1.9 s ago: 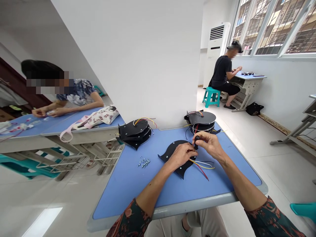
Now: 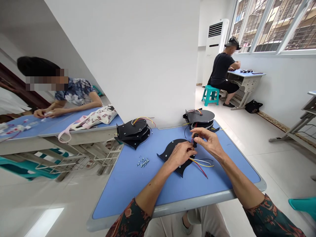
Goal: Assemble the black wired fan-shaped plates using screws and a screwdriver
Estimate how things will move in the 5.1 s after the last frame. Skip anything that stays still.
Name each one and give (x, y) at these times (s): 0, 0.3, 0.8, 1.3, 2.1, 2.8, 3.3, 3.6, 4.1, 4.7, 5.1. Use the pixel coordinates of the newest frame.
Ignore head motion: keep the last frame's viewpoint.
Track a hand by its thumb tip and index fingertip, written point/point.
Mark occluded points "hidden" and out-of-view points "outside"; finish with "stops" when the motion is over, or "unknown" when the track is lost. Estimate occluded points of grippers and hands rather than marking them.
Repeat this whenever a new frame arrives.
black-handled screwdriver: (195, 141) (195, 142) (195, 142) (196, 142) (195, 141) (196, 142) (195, 141) (194, 141) (202, 135) (202, 135) (200, 136)
left hand: (195, 152)/(194, 154) (194, 152)/(195, 155) (195, 151)/(194, 154) (195, 151)/(196, 154) (196, 151)/(194, 153) (195, 152)/(195, 154) (196, 152)/(194, 154) (194, 156)/(194, 156) (198, 155)/(195, 154) (146, 152)/(149, 148) (143, 156)/(146, 155)
right hand: (193, 137)/(190, 133) (195, 137)/(190, 137) (194, 140)/(193, 140) (193, 140)/(190, 139) (192, 138)/(191, 135) (194, 138)/(190, 136) (191, 138)/(190, 133) (193, 139)/(188, 133) (204, 128)/(204, 122) (204, 128)/(204, 122) (203, 129)/(202, 124)

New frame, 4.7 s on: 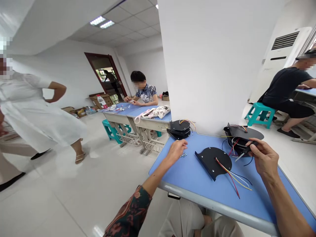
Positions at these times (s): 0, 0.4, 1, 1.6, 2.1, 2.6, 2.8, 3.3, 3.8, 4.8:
black fan-shaped plate with wires: (214, 161) (214, 161) (213, 163) (215, 169) stops
black-handled screwdriver: (245, 151) (242, 152) (241, 149) (236, 153) (236, 153) (237, 153) (235, 153) stops
left hand: (186, 148)/(189, 146) (184, 150)/(186, 150) (218, 154)/(221, 151) (227, 160)/(235, 156) (226, 160)/(233, 162) (230, 160)/(233, 163) stops
right hand: (249, 145)/(250, 139) (247, 145)/(247, 141) (243, 146)/(243, 142) (238, 149)/(236, 145) (238, 150)/(235, 146) (237, 150)/(232, 146) (234, 150)/(230, 145) (235, 148)/(233, 142) (231, 150)/(229, 146) (230, 148)/(229, 145)

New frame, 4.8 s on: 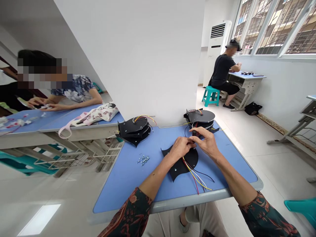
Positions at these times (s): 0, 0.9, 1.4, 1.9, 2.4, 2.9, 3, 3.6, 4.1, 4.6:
right hand: (190, 136)/(189, 133) (194, 134)/(192, 132) (193, 135)/(189, 132) (194, 134)/(189, 130) (196, 134)/(191, 131) (196, 134)/(192, 130) (196, 133)/(192, 128) (196, 134)/(191, 129) (197, 135)/(192, 129) (192, 136)/(191, 132)

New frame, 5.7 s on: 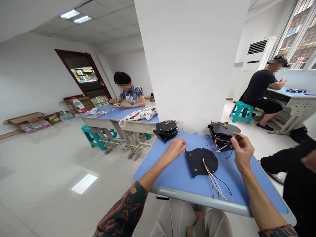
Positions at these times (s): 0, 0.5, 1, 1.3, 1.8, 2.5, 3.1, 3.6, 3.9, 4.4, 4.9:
black-handled screwdriver: (230, 143) (227, 146) (226, 145) (226, 145) (217, 152) stops
left hand: (186, 146)/(186, 147) (172, 151)/(174, 152) (187, 159)/(190, 147) (187, 152)/(196, 146) (202, 151)/(211, 147) (210, 158)/(213, 159) (210, 162)/(215, 163) (214, 159)/(215, 163) stops
right hand: (232, 138)/(234, 134) (229, 139)/(231, 135) (228, 139)/(229, 136) (226, 140)/(226, 137) (216, 146)/(215, 143) (213, 149)/(211, 146) (213, 150)/(209, 144) (211, 147)/(215, 147) (215, 148)/(212, 149) (214, 149)/(212, 145) (216, 148)/(212, 145)

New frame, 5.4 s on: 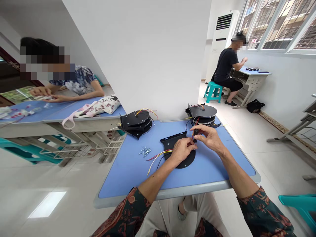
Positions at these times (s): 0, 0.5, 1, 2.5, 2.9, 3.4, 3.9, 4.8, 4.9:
black fan-shaped plate with wires: (179, 150) (179, 150) (179, 150) (178, 150) (178, 150) (179, 151) (180, 150) (186, 152) (186, 152)
black-handled screwdriver: (195, 138) (195, 137) (194, 137) (196, 136) (204, 129) (202, 129) (203, 129) (201, 131) (200, 132)
left hand: (195, 146)/(195, 148) (195, 146)/(194, 147) (195, 147)/(194, 149) (193, 149)/(193, 150) (194, 146)/(194, 147) (144, 145)/(146, 147) (178, 152)/(177, 148) (188, 152)/(185, 149) (195, 161)/(190, 149)
right hand: (193, 135)/(190, 131) (192, 136)/(189, 131) (195, 134)/(190, 129) (195, 132)/(191, 128) (207, 123)/(206, 118) (203, 125)/(201, 119) (203, 125)/(202, 120) (201, 126)/(199, 122) (201, 126)/(199, 122)

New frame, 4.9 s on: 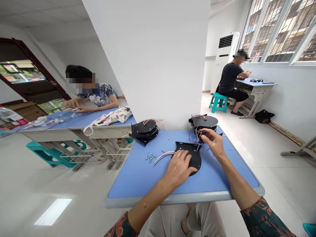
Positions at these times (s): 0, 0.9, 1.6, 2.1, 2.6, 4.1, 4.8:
black-handled screwdriver: (201, 140) (197, 144) stops
left hand: (196, 169)/(192, 157) (190, 177)/(192, 166) (192, 148)/(195, 148) (195, 154)/(197, 154) stops
right hand: (201, 135)/(200, 131) (196, 140)/(195, 136) (195, 141)/(194, 137) (196, 142)/(192, 139) (193, 141)/(193, 137) (194, 142)/(191, 140) (196, 142)/(193, 138)

